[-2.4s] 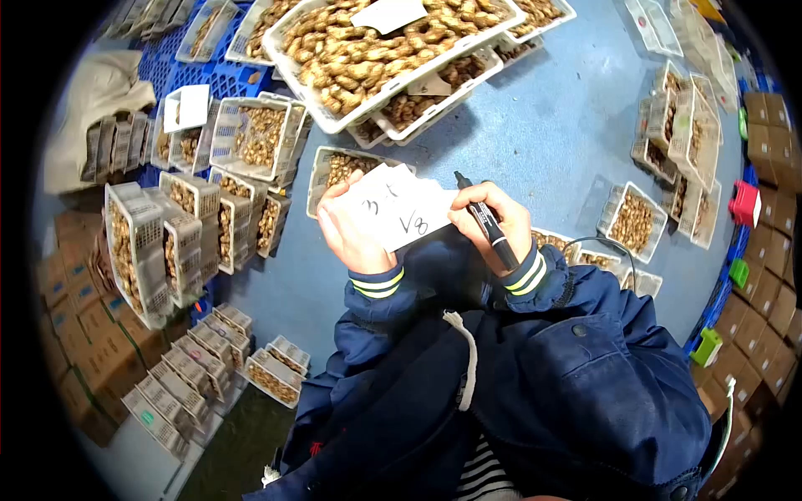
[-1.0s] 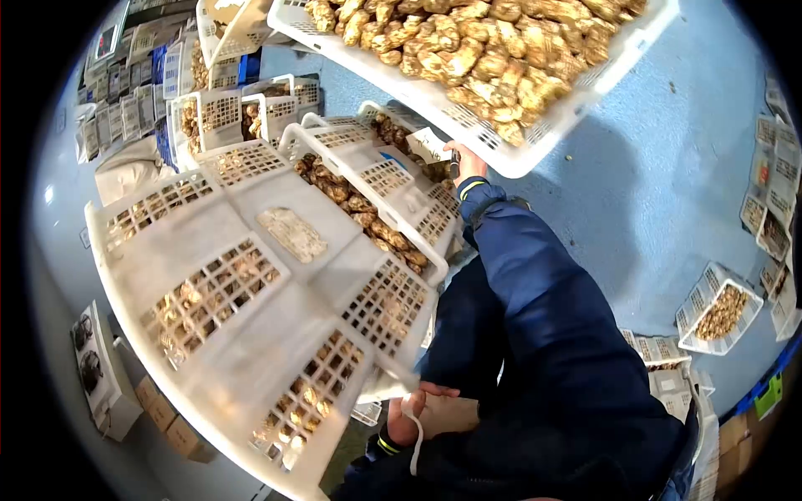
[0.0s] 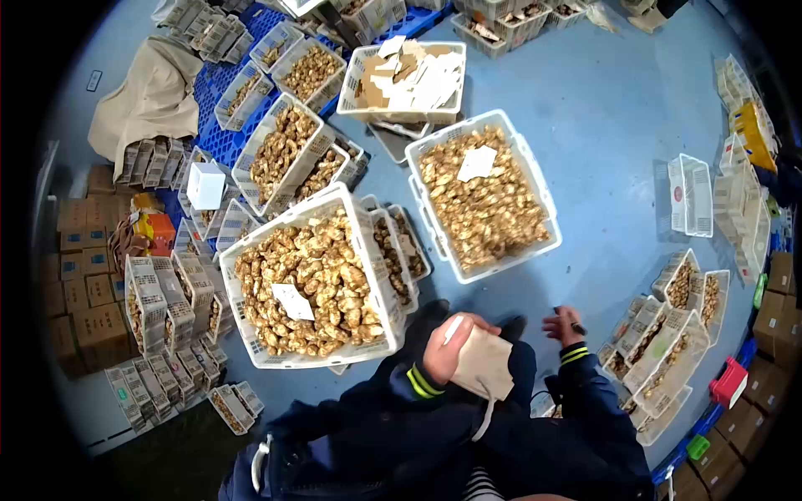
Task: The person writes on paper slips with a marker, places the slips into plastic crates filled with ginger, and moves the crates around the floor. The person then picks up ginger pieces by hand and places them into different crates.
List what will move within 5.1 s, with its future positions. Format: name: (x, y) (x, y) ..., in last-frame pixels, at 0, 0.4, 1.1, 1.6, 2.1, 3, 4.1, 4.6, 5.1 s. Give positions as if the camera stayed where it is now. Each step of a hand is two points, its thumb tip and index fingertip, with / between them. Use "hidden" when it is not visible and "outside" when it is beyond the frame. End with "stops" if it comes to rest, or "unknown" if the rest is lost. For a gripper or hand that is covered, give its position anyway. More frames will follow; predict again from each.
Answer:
black marker pen: (573, 324) (689, 225) (523, 48) (432, 94) (457, 48) (654, 384) outside (250, 469) (194, 425)
stack of blank paper slips: (482, 362) (650, 270) (568, 140) (552, 134) (539, 116) (667, 402) outside (259, 483) (204, 439)
left hand: (468, 319)/(484, 326) (626, 221)/(638, 227) (514, 146)/(525, 139) (526, 169)/(528, 163) (516, 153)/(518, 147) (659, 418)/(642, 426) outside (256, 486)/(253, 479) (195, 437)/(195, 433)
right hand: (561, 305)/(555, 306) (679, 208)/(673, 205) (511, 52)/(508, 49) (424, 100)/(427, 89) (451, 59)/(449, 53) (662, 395)/(644, 397) outside (251, 475)/(249, 470) (193, 427)/(193, 422)

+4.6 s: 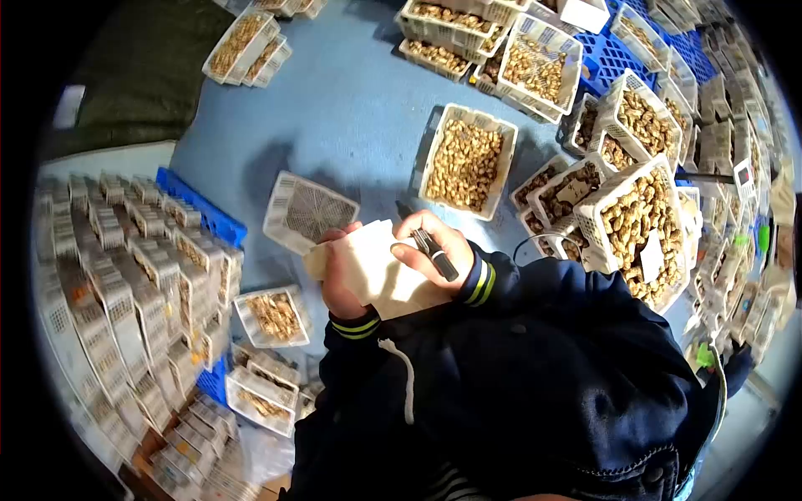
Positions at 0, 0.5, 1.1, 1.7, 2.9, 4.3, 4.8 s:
black marker pen: (430, 247) (395, 27) outside outside outside hidden outside
stack of blank paper slips: (376, 268) (331, 47) outside outside outside outside outside
left hand: (325, 247)/(336, 229) (297, 17)/(316, 17) outside outside outside outside outside
right hand: (400, 250)/(403, 234) (374, 19)/(382, 18) outside outside outside unknown

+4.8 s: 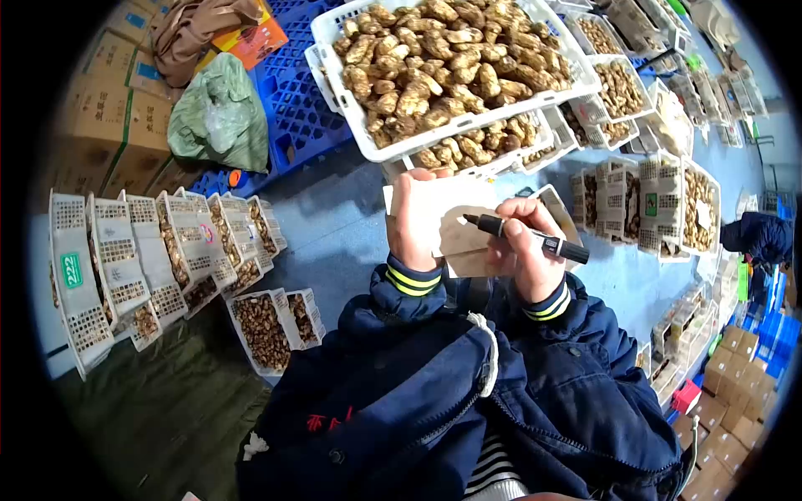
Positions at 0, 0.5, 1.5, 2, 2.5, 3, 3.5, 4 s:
black marker pen: (526, 237) (535, 273) (530, 279) (540, 281) (544, 284) (529, 294) (532, 294) (520, 291)
stack of blank paper slips: (454, 223) (473, 268) (475, 307) (481, 310) (481, 302) (471, 291) (470, 293) (464, 296)
paper slip marked 5-7: (460, 218) (473, 254) (471, 261) (475, 258) (472, 251) (470, 239) stops
left hand: (400, 175)/(428, 173) (449, 203)/(477, 213) (448, 213)/(475, 221) (447, 209)/(474, 217) (442, 207)/(466, 212) (439, 198)/(461, 204) stops
right hand: (510, 218)/(500, 211) (496, 257)/(500, 244) (498, 254)/(506, 248) (510, 257)/(514, 252) (512, 265)/(516, 263) (495, 274)/(501, 273) (500, 275)/(504, 272) (487, 271)/(492, 268)

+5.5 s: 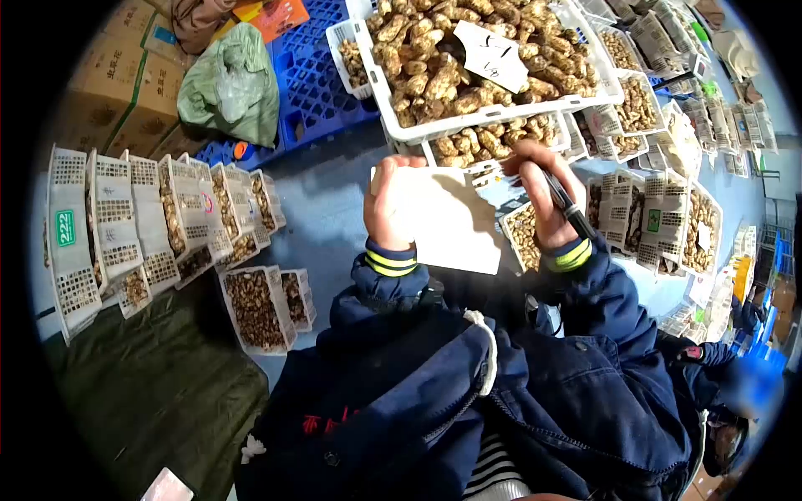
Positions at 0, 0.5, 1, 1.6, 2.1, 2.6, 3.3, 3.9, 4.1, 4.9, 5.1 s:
black marker pen: (563, 202) (530, 261) (528, 273) (533, 270) (541, 259) (543, 285) (536, 289) (528, 273) (551, 280) (533, 214) (510, 188)
stack of blank paper slips: (442, 218) (468, 221) (466, 233) (466, 229) (466, 228) (464, 217) (465, 220) (461, 219) (456, 218) (426, 217) (422, 224)
paper slip marked 5-7: hidden (483, 227) (482, 240) (482, 238) (483, 236) (483, 229) (486, 230) (485, 230) (483, 232) (497, 166) (488, 148)
left hand: (383, 160)/(405, 159) (441, 165)/(454, 166) (448, 177)/(459, 178) (442, 176)/(454, 176) (443, 174)/(453, 175) (435, 165)/(446, 164) (439, 166)/(448, 167) (440, 167)/(450, 167) (433, 166)/(441, 166) (376, 182)/(385, 180) (370, 188)/(380, 186)
right hand: (526, 165)/(522, 142) (494, 238)/(502, 232) (495, 248)/(499, 244) (502, 245)/(504, 245) (516, 233)/(518, 236) (518, 262)/(518, 264) (507, 264)/(508, 266) (496, 251)/(498, 252) (523, 254)/(521, 248) (515, 202)/(530, 188) (499, 174)/(511, 159)

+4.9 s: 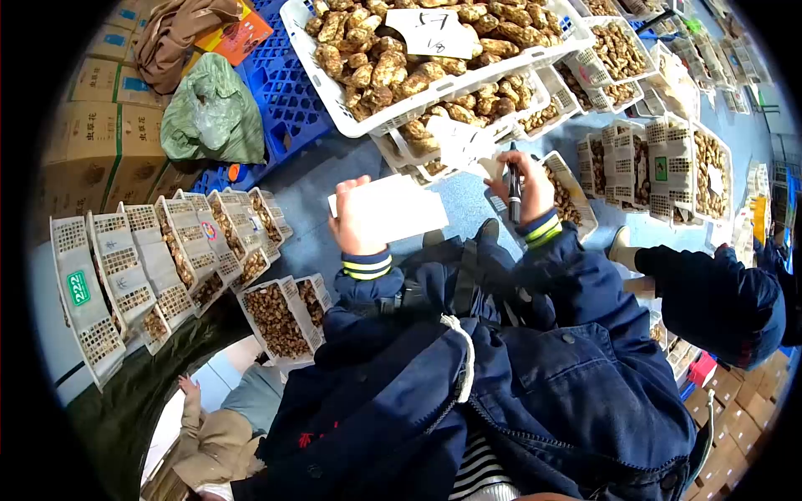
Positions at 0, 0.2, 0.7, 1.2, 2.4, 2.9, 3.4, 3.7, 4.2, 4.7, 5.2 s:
black marker pen: (514, 185) (489, 160) (488, 181) (485, 227) (491, 223) (503, 228) (505, 254) (506, 261) (499, 260) (528, 247) (499, 248)
stack of blank paper slips: (399, 209) (395, 217) (405, 203) (413, 227) (421, 231) (418, 226) (419, 217) (421, 219) (421, 222) (409, 224) (417, 217)
paper slip marked 5-7: (461, 142) (457, 124) (457, 109) stops
paper slip marked 5-7: hidden hidden hidden (422, 217) (429, 216) (430, 215) (435, 209) (439, 213) (438, 215) (430, 218) (445, 213)
left hand: (340, 184)/(351, 180) (335, 192)/(347, 188) (346, 173)/(365, 167) (372, 172)/(404, 171) (372, 174)/(398, 171) (368, 173)/(393, 170) (370, 171)/(392, 167) (371, 172)/(394, 170) (378, 174)/(397, 172) (365, 178)/(383, 177) (382, 168)/(399, 173)
right hand: (492, 176)/(504, 157) (475, 147)/(484, 130) (469, 160)/(442, 163) (432, 203)/(443, 196) (447, 199)/(456, 200) (460, 207)/(465, 215) (464, 235)/(471, 237) (468, 239)/(474, 242) (455, 243)/(462, 242) (486, 221)/(486, 212) (481, 245)/(489, 214)

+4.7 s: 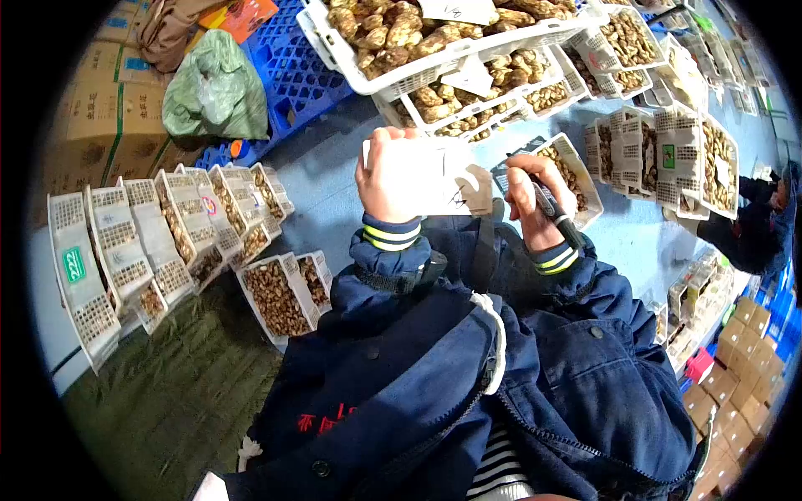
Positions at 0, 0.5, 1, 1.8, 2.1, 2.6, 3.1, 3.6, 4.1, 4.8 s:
black marker pen: (549, 207) (517, 211) (581, 198) (642, 149) (626, 96) (515, 50) (641, 84) (630, 149) (585, 183) (573, 193)
stack of blank paper slips: (424, 182) (431, 179) (487, 158) (597, 143) (570, 148) (557, 160) (560, 109) (575, 134) (515, 160) (507, 165)
paper slip marked 5-7: (446, 177) (461, 173) (532, 156) (607, 121) (601, 64) hidden hidden hidden hidden hidden
left hand: (379, 133)/(397, 134) (396, 126)/(413, 132) (457, 104)/(484, 111) (585, 100)/(573, 101) (549, 111)/(547, 110) (526, 128)/(523, 125) (529, 84)/(523, 77) (557, 80)/(567, 86) (495, 103)/(511, 104) (481, 106)/(494, 105)
right hand: (506, 178)/(505, 171) (498, 207)/(507, 174) (562, 194)/(577, 166) (629, 131)/(629, 127) (614, 78)/(616, 76) (510, 46)/(513, 38) (626, 66)/(613, 66) (599, 123)/(593, 122) (540, 157)/(546, 155) (533, 161)/(544, 156)

